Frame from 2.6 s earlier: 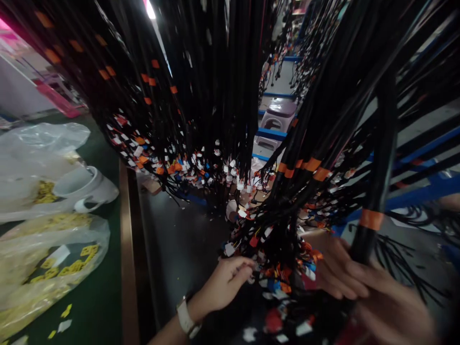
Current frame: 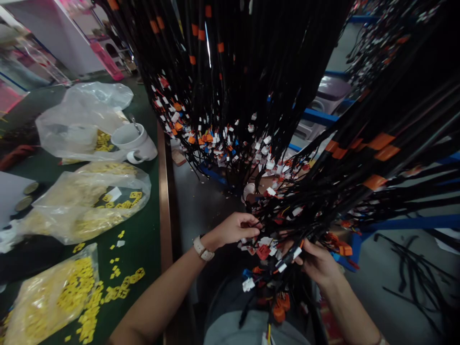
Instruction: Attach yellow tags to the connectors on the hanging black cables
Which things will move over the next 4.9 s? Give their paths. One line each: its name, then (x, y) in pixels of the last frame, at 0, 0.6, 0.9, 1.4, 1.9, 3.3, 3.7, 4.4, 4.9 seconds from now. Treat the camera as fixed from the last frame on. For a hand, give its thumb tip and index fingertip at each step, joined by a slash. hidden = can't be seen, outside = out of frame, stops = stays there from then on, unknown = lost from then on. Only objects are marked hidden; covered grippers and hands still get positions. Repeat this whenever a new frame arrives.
left hand: (263, 232)/(261, 231) (254, 217)/(252, 218) (259, 234)/(253, 232) (263, 240)/(261, 238) (258, 228)/(256, 235) (259, 222)/(250, 226) (262, 229)/(254, 232) (268, 237)/(268, 244) (262, 240)/(265, 242)
right hand: (301, 239)/(294, 249) (290, 224)/(286, 233) (290, 223)/(286, 231) (289, 223)/(287, 233) (289, 225)/(283, 234) (298, 238)/(292, 234) (298, 239)/(296, 239) (286, 241)/(283, 231) (284, 247)/(286, 238)

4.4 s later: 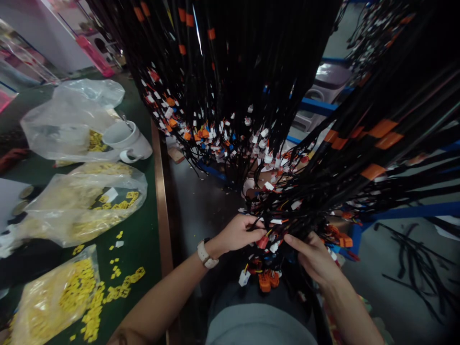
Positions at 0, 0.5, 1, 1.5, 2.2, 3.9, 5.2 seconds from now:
left hand: (267, 233)/(267, 239) (261, 236)/(263, 238) (248, 227)/(255, 232) (245, 221)/(250, 227) (251, 218)/(251, 230) (261, 223)/(270, 238) (128, 267)/(106, 284)
right hand: (285, 236)/(282, 226) (284, 241)/(285, 232) (281, 261)/(273, 256) (275, 249)/(272, 246) (283, 246)/(279, 241) (300, 254)/(317, 236) (270, 225)/(257, 226)

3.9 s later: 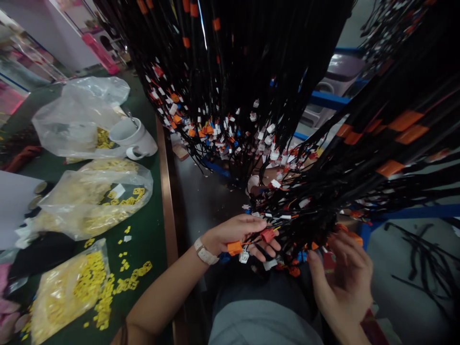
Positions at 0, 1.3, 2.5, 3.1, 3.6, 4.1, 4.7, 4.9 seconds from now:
small yellow tag: hidden hidden hidden (112, 264) (92, 269) (186, 229) (266, 225) (266, 227)
left hand: (267, 221)/(276, 237) (135, 261)/(115, 277) (124, 269)/(120, 267) (116, 265)/(114, 264) (95, 267)/(85, 261) (183, 224)/(187, 221) (266, 225)/(270, 222) (268, 228)/(269, 226)
right hand: (307, 253)/(325, 236) (276, 223)/(262, 224) (277, 226)/(263, 227) (274, 229)/(263, 228) (278, 233)/(266, 224) (275, 232)/(262, 231) (287, 248)/(276, 229) (286, 250)/(273, 231)

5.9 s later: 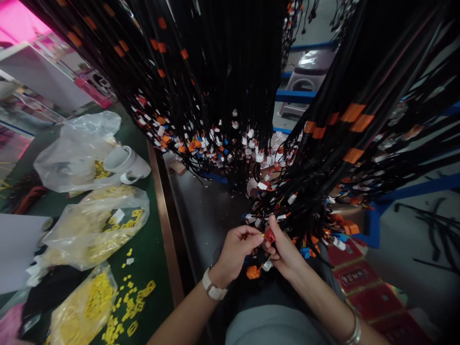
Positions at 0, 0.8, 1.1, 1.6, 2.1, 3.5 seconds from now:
left hand: (264, 236)/(262, 238) (264, 236)/(263, 236) (263, 236)/(262, 236) (262, 237)/(260, 237) (268, 241)/(268, 230) (261, 231)/(267, 229)
right hand: (269, 215)/(267, 237) (268, 216)/(266, 227) (267, 216)/(265, 226) (267, 218)/(263, 226) (268, 223)/(260, 225) (270, 221)/(260, 222)

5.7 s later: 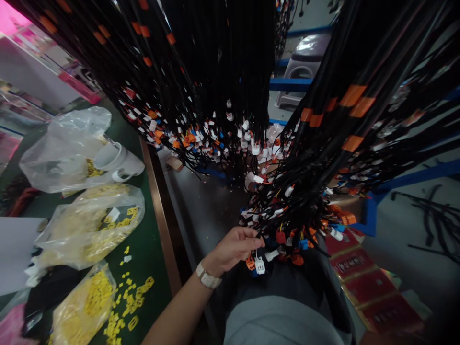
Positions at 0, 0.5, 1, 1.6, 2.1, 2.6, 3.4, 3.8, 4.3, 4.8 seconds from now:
left hand: (263, 244)/(262, 246) (262, 242)/(262, 244) (254, 237)/(265, 254) (249, 228)/(259, 249) (240, 214)/(244, 220) (258, 235)/(259, 231) (242, 217)/(245, 216) (245, 222)/(248, 217) (251, 224)/(250, 222) (255, 227)/(253, 227)

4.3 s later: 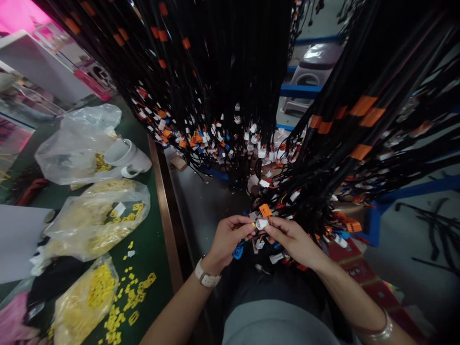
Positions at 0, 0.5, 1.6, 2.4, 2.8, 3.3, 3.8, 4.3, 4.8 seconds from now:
small yellow tag: (254, 225) (258, 229) (259, 232) (260, 237) (261, 236) (260, 236) (268, 222) hidden hidden
left hand: (256, 226)/(254, 224) (260, 229)/(257, 229) (260, 233)/(261, 228) (265, 236)/(269, 222) (264, 239)/(269, 222) (264, 237)/(268, 221) (239, 213)/(258, 246) (231, 215)/(238, 211) (260, 240)/(259, 238)
right hand: (264, 227)/(264, 234) (264, 228)/(263, 238) (266, 231)/(263, 240) (266, 235)/(259, 238) (267, 236)/(257, 238) (266, 237)/(256, 236) (275, 222)/(265, 225) (273, 223)/(262, 210) (269, 226)/(260, 213)

